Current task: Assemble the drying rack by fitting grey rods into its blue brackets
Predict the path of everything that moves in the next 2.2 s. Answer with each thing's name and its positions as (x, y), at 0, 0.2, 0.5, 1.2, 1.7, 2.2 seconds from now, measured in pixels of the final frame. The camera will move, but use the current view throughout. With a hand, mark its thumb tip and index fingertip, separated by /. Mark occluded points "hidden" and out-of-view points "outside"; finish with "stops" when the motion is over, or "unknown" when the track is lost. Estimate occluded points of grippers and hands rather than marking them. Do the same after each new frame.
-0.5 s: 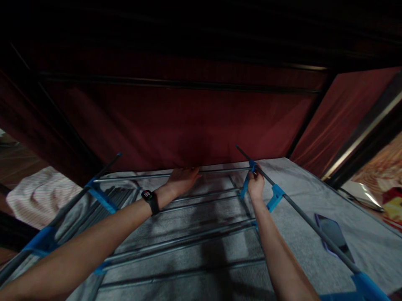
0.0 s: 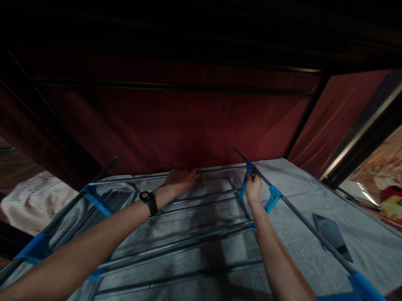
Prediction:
drying rack frame with blue brackets: (183, 232) (183, 231) (182, 230) (184, 232) (184, 240) (183, 237)
grey metal rod: (170, 176) (169, 176) (168, 178) (169, 178) (175, 182) (173, 183)
left hand: (198, 176)/(193, 175) (198, 177)/(194, 175) (198, 179)/(195, 176) (200, 179)/(197, 177) (196, 184)/(196, 177) (104, 179)/(104, 187)
right hand: (248, 174)/(249, 167) (248, 174)/(249, 167) (248, 174)/(249, 167) (247, 177)/(249, 169) (216, 181)/(210, 175) (214, 181)/(208, 174)

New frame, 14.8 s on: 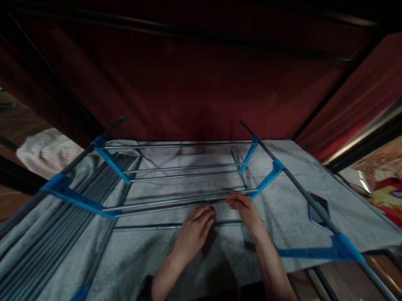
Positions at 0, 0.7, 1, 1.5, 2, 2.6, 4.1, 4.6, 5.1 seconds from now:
drying rack frame with blue brackets: (185, 199) (185, 199) (185, 199) (185, 199) (187, 194) (189, 195) (185, 198) (179, 201) (176, 200)
grey metal rod: (179, 226) (183, 237) (190, 214) (177, 184) (177, 174) (177, 170) (179, 161) (180, 157) (169, 157)
left hand: (209, 219)/(215, 215) (206, 223)/(209, 218) (191, 213)/(192, 209) (202, 176)/(203, 175) (201, 171)/(203, 169) (201, 169)/(203, 167) (188, 172)/(193, 169) (94, 159)/(97, 152) (106, 167)/(116, 161)
right hand: (233, 203)/(228, 202) (241, 208)/(232, 201) (247, 192)/(249, 178) (242, 177)/(248, 167) (246, 157)/(250, 150) (247, 158)/(248, 151) (211, 164)/(201, 162) (210, 162)/(202, 158) (209, 162)/(204, 158)

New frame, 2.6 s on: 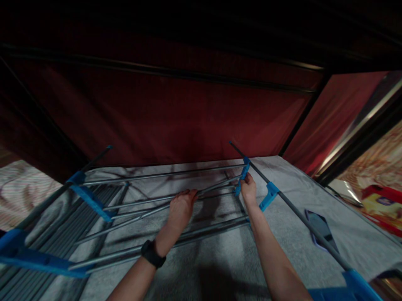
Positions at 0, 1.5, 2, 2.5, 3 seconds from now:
drying rack frame with blue brackets: (182, 232) (178, 237) (171, 242) (168, 241) (164, 245)
grey metal rod: (168, 207) (171, 197) (173, 190) (161, 193) (162, 194)
left hand: (195, 197)/(197, 194) (181, 204)/(187, 200) (69, 201)/(75, 190) (83, 209)/(97, 198) (85, 208)/(96, 199)
right hand: (241, 181)/(242, 172) (205, 190)/(194, 188) (204, 188)/(196, 184) (203, 189)/(197, 184) (139, 202)/(132, 196)

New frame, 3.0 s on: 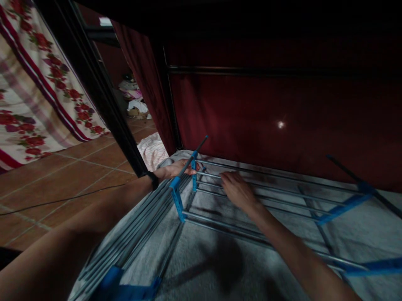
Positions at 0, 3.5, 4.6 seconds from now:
drying rack frame with blue brackets: (245, 230) hidden (247, 222)
grey metal rod: (264, 187) (261, 179) (249, 180)
right hand: (226, 184)/(220, 177) (199, 172)/(199, 168) unknown

